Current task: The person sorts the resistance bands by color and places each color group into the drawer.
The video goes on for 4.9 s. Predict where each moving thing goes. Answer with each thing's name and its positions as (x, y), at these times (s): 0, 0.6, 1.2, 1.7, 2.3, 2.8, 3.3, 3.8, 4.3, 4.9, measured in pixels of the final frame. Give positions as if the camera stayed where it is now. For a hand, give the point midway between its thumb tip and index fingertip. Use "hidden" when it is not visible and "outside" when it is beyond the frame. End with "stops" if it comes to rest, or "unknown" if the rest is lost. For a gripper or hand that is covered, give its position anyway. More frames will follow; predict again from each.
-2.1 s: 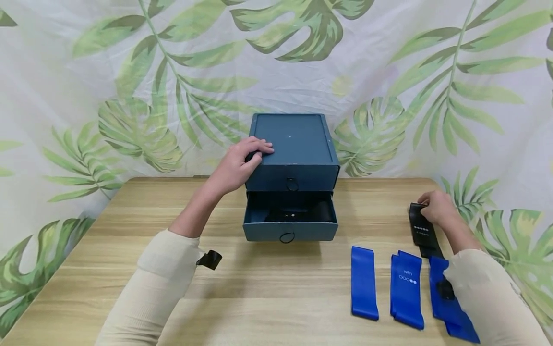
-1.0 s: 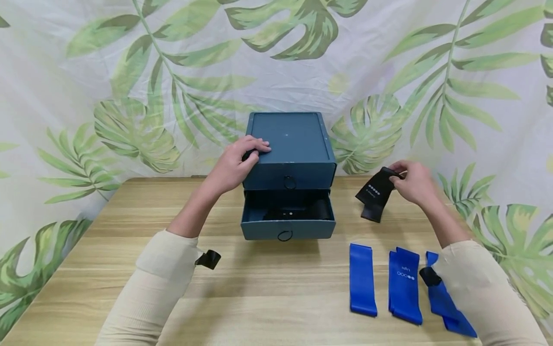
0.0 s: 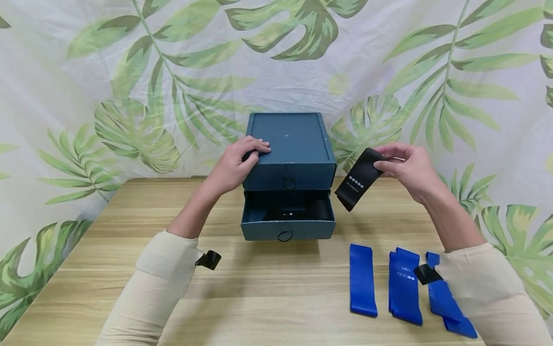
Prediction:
black resistance band: (359, 179) (355, 173) (336, 171) (319, 175) (280, 173) (269, 177) (268, 185) (273, 188) (279, 199) (292, 207)
right hand: (360, 161) (360, 155) (344, 148) (325, 152) (287, 148) (272, 157) (266, 168) (270, 175) (275, 189) (292, 200)

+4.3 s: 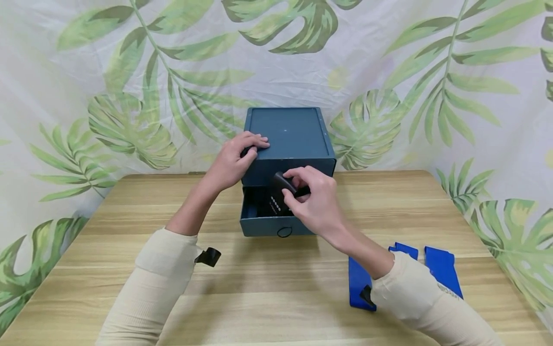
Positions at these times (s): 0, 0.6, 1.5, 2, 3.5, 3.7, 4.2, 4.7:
black resistance band: (278, 195) (292, 204) (295, 206) (293, 207) hidden hidden hidden hidden
right hand: (274, 185) (291, 196) (305, 200) (276, 235) (277, 209) (276, 220) (274, 226) (277, 230)

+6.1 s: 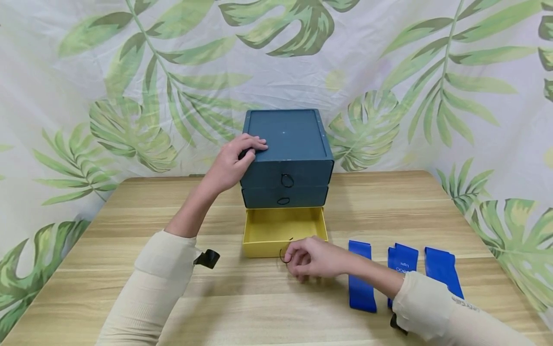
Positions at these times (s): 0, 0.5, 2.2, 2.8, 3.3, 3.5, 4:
blue resistance band: (361, 285) (361, 285) (352, 240) (333, 205) (297, 205) (284, 206) (271, 207)
right hand: (281, 267) (329, 246) (345, 222) (332, 191) (292, 190) (279, 192) (264, 192)

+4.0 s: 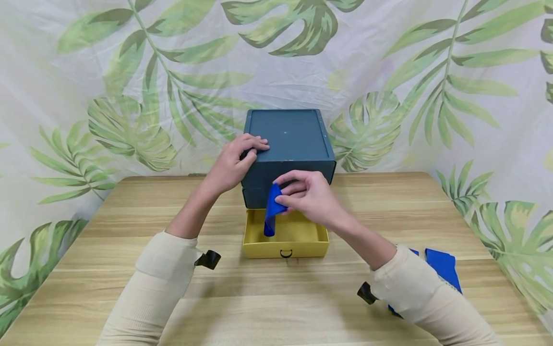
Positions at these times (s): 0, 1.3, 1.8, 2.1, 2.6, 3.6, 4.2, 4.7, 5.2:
blue resistance band: (273, 209) (288, 234) (292, 235) (289, 239) stops
blue resistance band with white print: (410, 282) (410, 282) (410, 282) (410, 282) (410, 282) (390, 273) (362, 227) (335, 215) (284, 215)
right hand: (265, 193) (286, 223) (299, 220) (308, 224) (370, 240) (372, 241) (344, 209) (323, 191) (272, 203)

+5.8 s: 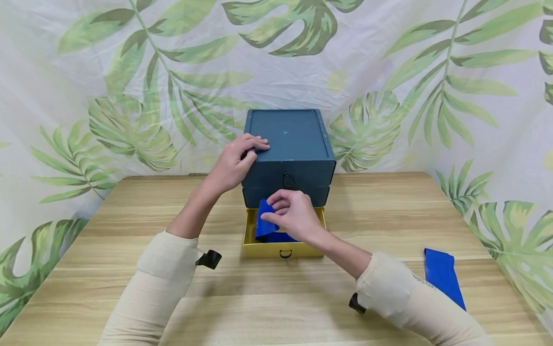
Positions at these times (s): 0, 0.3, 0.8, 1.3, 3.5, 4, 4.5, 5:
blue resistance band with white print: (265, 220) (272, 225) (280, 228) (291, 230) stops
blue resistance band: (443, 278) (443, 278) (443, 278) (443, 278) (444, 288) (435, 279) (409, 262) (379, 244)
right hand: (255, 210) (266, 212) (281, 217) (290, 219) (424, 252) (412, 247) (387, 234) (365, 223)

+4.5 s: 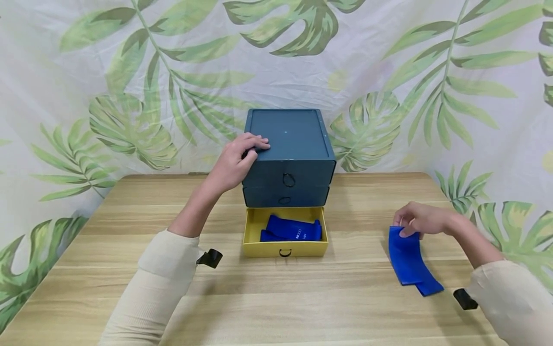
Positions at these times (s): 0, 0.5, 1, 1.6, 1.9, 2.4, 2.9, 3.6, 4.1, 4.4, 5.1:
blue resistance band: (409, 261) (378, 243) (356, 223) (320, 203) (300, 201) (276, 208) (266, 223) (288, 229) stops
right hand: (386, 234) (365, 223) (350, 204) (316, 186) (295, 186) (266, 193) (259, 211) (293, 216) (304, 218) (285, 247) (274, 253)

